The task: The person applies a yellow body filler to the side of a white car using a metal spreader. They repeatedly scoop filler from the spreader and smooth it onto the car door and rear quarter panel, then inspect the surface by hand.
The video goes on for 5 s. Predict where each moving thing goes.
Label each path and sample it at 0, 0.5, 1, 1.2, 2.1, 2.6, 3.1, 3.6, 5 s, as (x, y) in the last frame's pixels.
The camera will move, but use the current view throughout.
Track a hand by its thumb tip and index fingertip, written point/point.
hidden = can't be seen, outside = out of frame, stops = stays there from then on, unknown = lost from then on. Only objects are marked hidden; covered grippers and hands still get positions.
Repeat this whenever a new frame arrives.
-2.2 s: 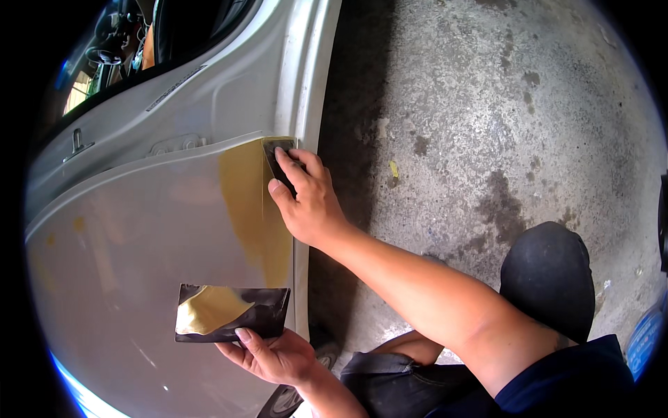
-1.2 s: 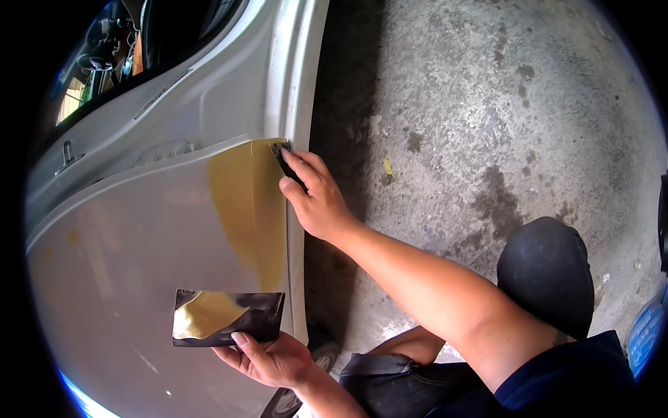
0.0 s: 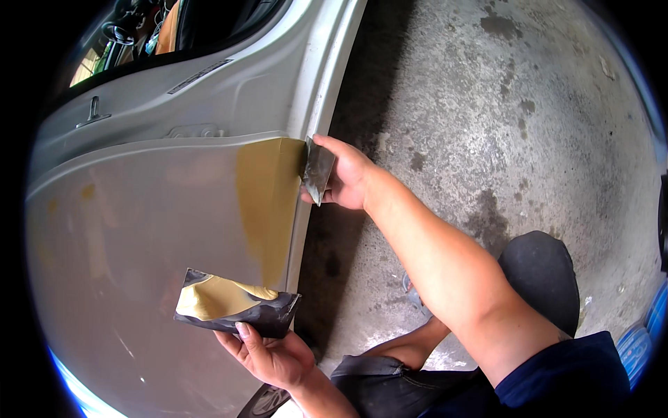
dark metal spreader: (317, 170) (296, 184) (280, 188) (283, 280) (316, 174) (282, 207) (310, 228) (292, 169) (345, 143)
right hand: (315, 136)/(300, 156) (293, 143)/(279, 164) (273, 166)/(260, 184) (317, 304)/(274, 274) (312, 140)/(297, 158) (274, 186)/(280, 172) (318, 252)/(313, 224) (285, 195)/(292, 163) (356, 147)/(343, 135)

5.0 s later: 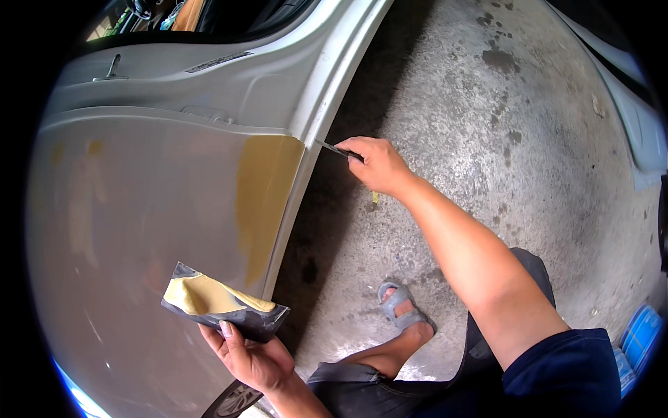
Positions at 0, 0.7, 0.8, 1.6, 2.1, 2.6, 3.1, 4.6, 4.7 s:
metal plate with yellow filler: (223, 304) (224, 308) (224, 309) (223, 310) (220, 313) (239, 299) (311, 280) (271, 274) (270, 267)
dark metal spreader: (341, 152) (329, 154) (327, 154) (312, 146) (294, 143) (343, 152) (381, 222) (387, 169) (407, 177)
left hand: (223, 330)/(201, 304) (226, 334)/(202, 309) (226, 335)/(202, 311) (223, 336)/(199, 312) (221, 338)/(196, 312) (239, 326)/(219, 295) (295, 303)/(283, 265) (264, 301)/(253, 259) (266, 294)/(255, 254)
right hand: (351, 156)/(340, 144) (338, 161)/(328, 150) (337, 160)/(327, 148) (334, 154)/(318, 143) (323, 149)/(302, 140) (361, 156)/(347, 136) (376, 204)/(376, 209) (402, 208)/(385, 143) (412, 203)/(400, 135)

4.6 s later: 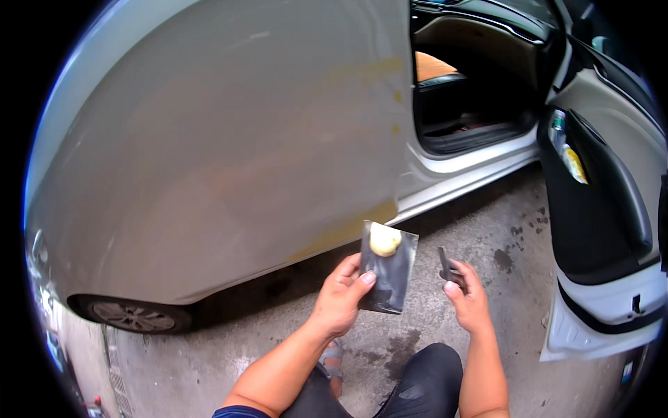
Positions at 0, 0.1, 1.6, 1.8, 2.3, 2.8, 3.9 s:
metal plate with yellow filler: (387, 268) (388, 265) hidden hidden hidden (84, 369) (90, 378)
dark metal spreader: (449, 270) (449, 278) hidden hidden hidden (36, 229) hidden

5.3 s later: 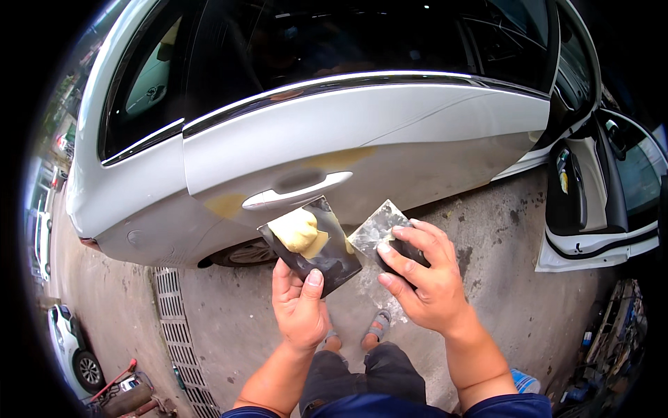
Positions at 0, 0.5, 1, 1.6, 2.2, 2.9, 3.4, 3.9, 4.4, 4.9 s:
metal plate with yellow filler: (311, 246) (293, 244) (296, 286) (377, 363) (400, 331) (402, 328) (402, 329) (402, 328) (402, 325) (398, 319)
dark metal spreader: (386, 238) (330, 241) (407, 205) (409, 170) (340, 155) (333, 168) (324, 172) (327, 172) (370, 210) (388, 209)
left hand: (318, 275)/(296, 239) (310, 282)/(283, 243) (316, 317)/(279, 291) (393, 373)/(370, 365) (411, 340)/(394, 336) (413, 339)/(397, 333) (413, 340)/(397, 333) (413, 339)/(397, 333) (416, 336)/(394, 326) (418, 333)/(386, 321)
right hand: (387, 277)/(384, 251) (355, 284)/(337, 260) (428, 222)/(408, 201) (433, 180)/(402, 163) (360, 150)/(339, 171) (360, 168)/(340, 181) (353, 166)/(327, 186) (355, 166)/(326, 186) (402, 207)/(373, 221) (414, 209)/(384, 222)

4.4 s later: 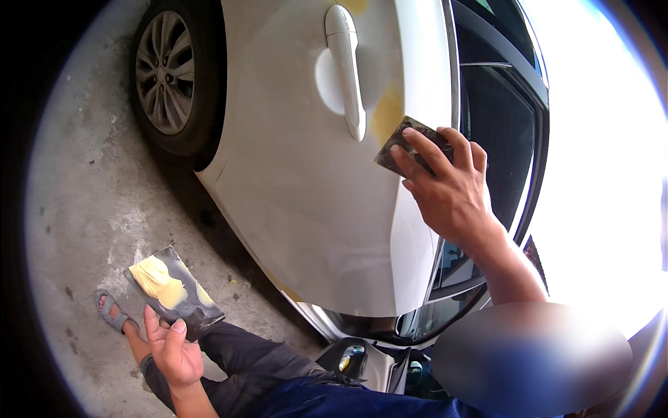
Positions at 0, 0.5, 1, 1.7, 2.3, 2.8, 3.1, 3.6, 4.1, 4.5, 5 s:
metal plate with yellow filler: (174, 295) (225, 269) (227, 273) (258, 257) (243, 263) (251, 260) (253, 261) (259, 257) (258, 258) (256, 255) (269, 246)
dark metal spreader: (415, 150) (396, 171) (428, 83) (343, 274) (415, 102) (430, 129) (442, 150) (395, 193) (423, 138) (438, 173) (340, 249)
left hand: (179, 329)/(161, 283) (233, 322)/(198, 254) (232, 317)/(208, 260) (261, 307)/(229, 238) (247, 308)/(222, 249) (252, 300)/(230, 244) (252, 303)/(231, 247) (262, 305)/(234, 238) (260, 297)/(239, 243) (259, 293)/(235, 240) (281, 291)/(256, 245)
right hand: (421, 181)/(401, 156) (394, 199)/(383, 170) (422, 104)/(408, 83) (362, 317)/(336, 281) (414, 125)/(391, 101) (429, 150)/(407, 129) (438, 173)/(417, 152) (397, 217)/(382, 194) (417, 160)/(401, 138) (434, 194)/(418, 173) (351, 286)/(332, 265)

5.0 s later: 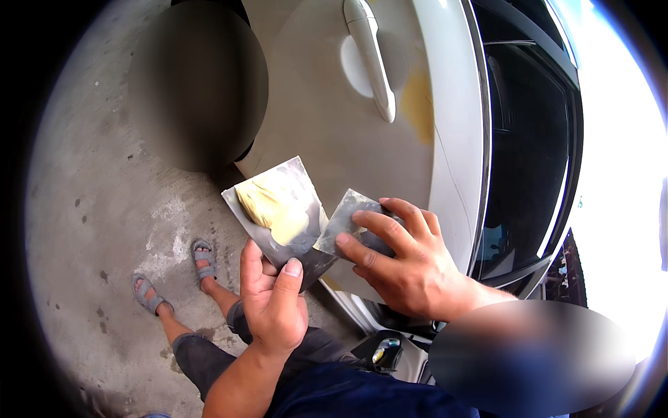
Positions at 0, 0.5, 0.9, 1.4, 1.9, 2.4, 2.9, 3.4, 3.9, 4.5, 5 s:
metal plate with yellow filler: (282, 222) (253, 226) (256, 226) (256, 222) (263, 225) (280, 218) (280, 224) (283, 220) (285, 229) (287, 225) (283, 223)
dark metal spreader: (357, 227) (452, 96) (441, 87) (448, 103) (470, 134) (436, 141) (442, 88) (459, 111) (466, 149) (453, 89) (470, 97)
left hand: (292, 267)/(271, 220) (259, 270)/(230, 227) (262, 267)/(235, 225) (264, 265)/(237, 224) (268, 268)/(242, 222) (279, 266)/(255, 204) (279, 263)/(261, 211) (281, 260)/(264, 211) (283, 269)/(266, 215) (283, 267)/(265, 210) (281, 264)/(264, 210)
right hand: (369, 267)/(346, 242) (452, 120)/(427, 94) (440, 110)/(415, 86) (445, 127)/(425, 99) (467, 159)/(448, 130) (444, 169)/(423, 143) (438, 112)/(417, 89) (456, 136)/(434, 117) (462, 178)/(446, 153) (456, 112)/(427, 87) (463, 119)/(444, 99)

